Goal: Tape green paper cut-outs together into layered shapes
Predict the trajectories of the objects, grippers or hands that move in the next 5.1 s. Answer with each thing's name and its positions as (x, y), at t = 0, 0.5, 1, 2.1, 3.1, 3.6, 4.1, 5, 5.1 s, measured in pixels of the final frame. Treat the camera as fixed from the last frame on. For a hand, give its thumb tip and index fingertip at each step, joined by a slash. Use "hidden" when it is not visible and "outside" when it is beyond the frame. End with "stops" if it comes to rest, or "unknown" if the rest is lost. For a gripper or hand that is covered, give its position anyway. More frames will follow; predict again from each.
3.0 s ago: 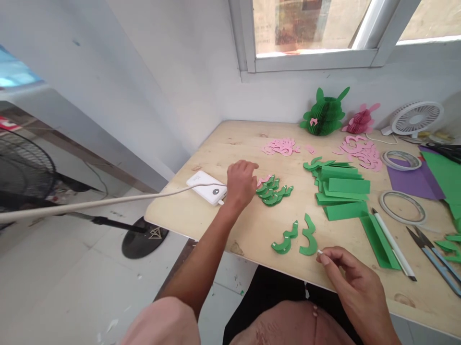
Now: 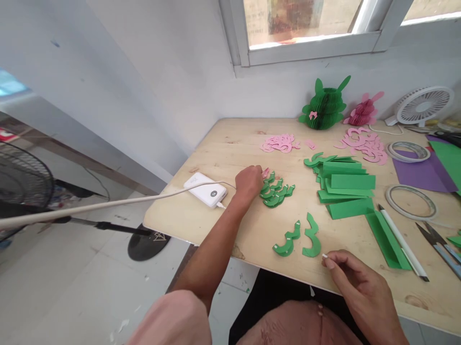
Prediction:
green wavy cut-out with tape dots: (289, 241) (289, 241) (289, 241) (294, 234) (296, 246) (306, 244) (300, 238) stops
pink wavy cut-out: (265, 172) (265, 172) (259, 180) stops
small white piece of tape: (324, 256) (324, 256) (324, 255) (324, 256) (306, 252) (309, 245) stops
left hand: (264, 173)/(260, 177) (263, 175)/(260, 176) (263, 177)/(262, 168) (293, 239)/(292, 232) (295, 239)/(299, 242) (300, 243)/(302, 244) (306, 240)/(301, 234) (307, 245)/(302, 237) (307, 245)/(302, 236)
right hand: (326, 260)/(324, 265) (326, 260)/(323, 265) (327, 260)/(324, 264) (326, 260)/(323, 263) (313, 257)/(307, 259) (313, 250)/(310, 254) stops

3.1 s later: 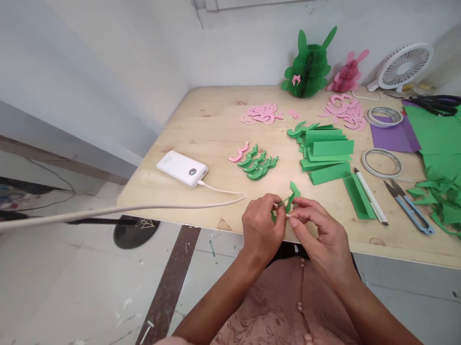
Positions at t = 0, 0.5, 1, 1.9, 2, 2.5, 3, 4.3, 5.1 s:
green wavy cut-out with tape dots: (277, 211) (288, 207) (282, 202) (282, 204) (282, 204) (284, 205) (284, 206) (283, 208) (282, 209)
left hand: (278, 206)/(282, 208) (283, 209)/(285, 210) (288, 205)/(283, 201) (289, 209)/(284, 203) stops

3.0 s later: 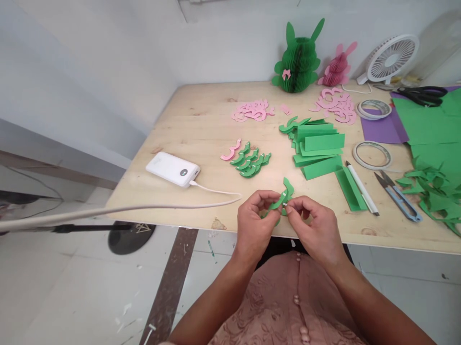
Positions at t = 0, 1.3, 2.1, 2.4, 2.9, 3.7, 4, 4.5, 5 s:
green wavy cut-out with tape dots: (277, 202) (276, 204) (275, 205) (275, 205) (275, 206) (281, 206) (283, 209) (285, 210) (287, 207)
left hand: (283, 207)/(280, 199) (283, 207)/(279, 199) (282, 207)/(276, 199) (280, 208)/(275, 200) (284, 206)/(275, 199) (280, 209)/(277, 195) (280, 210)/(274, 198) (278, 209)/(274, 199) (273, 209)/(270, 201)
right hand: (289, 208)/(286, 214) (289, 209)/(285, 214) (289, 210)/(283, 213) (289, 210)/(281, 212) (291, 208)/(283, 208) (291, 207)/(293, 213) (293, 205)/(295, 212) (293, 201)/(299, 212) (295, 197)/(295, 205)

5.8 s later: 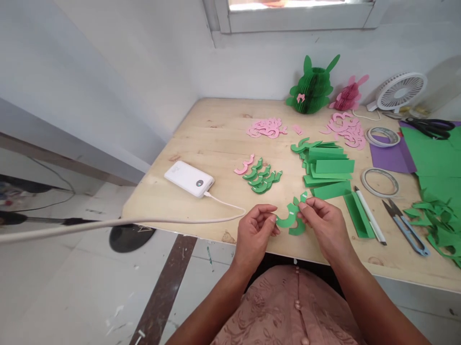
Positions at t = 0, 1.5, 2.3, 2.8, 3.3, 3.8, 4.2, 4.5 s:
green wavy cut-out with tape dots: (292, 213) (277, 198) (279, 195) stops
left hand: (279, 216)/(277, 211) (266, 216)/(270, 206) (274, 208)/(278, 203) stops
right hand: (298, 204)/(300, 211) (282, 190)/(284, 200) (287, 197)/(284, 198) (282, 194)/(283, 200) (281, 194)/(283, 199) (282, 194)/(283, 197) (283, 194)/(283, 199) (286, 195)/(286, 198)

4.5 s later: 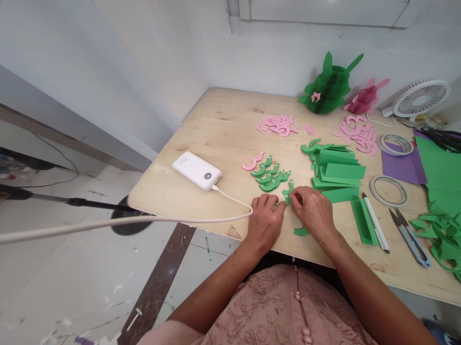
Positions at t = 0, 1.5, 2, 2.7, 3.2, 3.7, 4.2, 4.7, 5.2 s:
green wavy cut-out with tape dots: (286, 195) (288, 191) (280, 187) stops
plain green wavy cut-out: (300, 230) (300, 230) (300, 230) (313, 220) (306, 217) (304, 215) (305, 214) (308, 217) (313, 219)
left hand: (283, 208)/(284, 207) (286, 207)/(288, 197) (278, 197)/(283, 192) (304, 233)/(304, 213) (292, 228)/(295, 221) (290, 226)/(291, 221) (291, 226)/(293, 223) (293, 228)/(295, 228) (298, 231)/(301, 229)
right hand: (293, 196)/(292, 198) (317, 228)/(311, 225) (317, 228)/(310, 225) (375, 235)/(371, 227) (376, 231)/(377, 226) (375, 230)/(375, 226) (374, 231)/(374, 227) (390, 237)/(388, 233) (419, 253)/(412, 244)

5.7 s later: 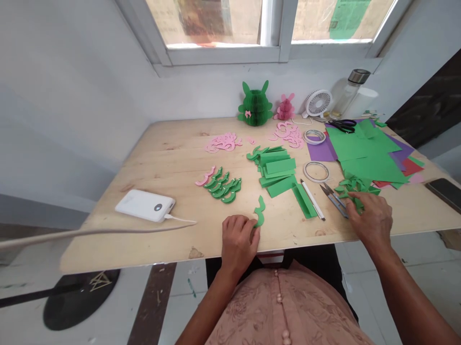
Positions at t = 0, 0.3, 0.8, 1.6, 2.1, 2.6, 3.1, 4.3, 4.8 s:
thin white tape roll: (316, 172) (316, 172) (316, 172) (314, 165) (284, 200) (285, 209) (284, 208) (276, 210) (276, 208)
left hand: (256, 227)/(257, 226) (255, 227)/(257, 226) (253, 227)/(257, 226) (263, 222)/(268, 220) (289, 221)/(292, 218) (292, 229)/(295, 230) (288, 218)/(291, 212) (281, 219)/(285, 229) (284, 217)/(286, 223)
right hand: (349, 200)/(347, 196) (324, 201)/(323, 197) (330, 193)/(329, 191) (313, 176)/(313, 178) (302, 218)/(294, 217) (298, 218)/(289, 215) (285, 223)/(282, 224) (333, 200)/(334, 194) (335, 198)/(333, 196)

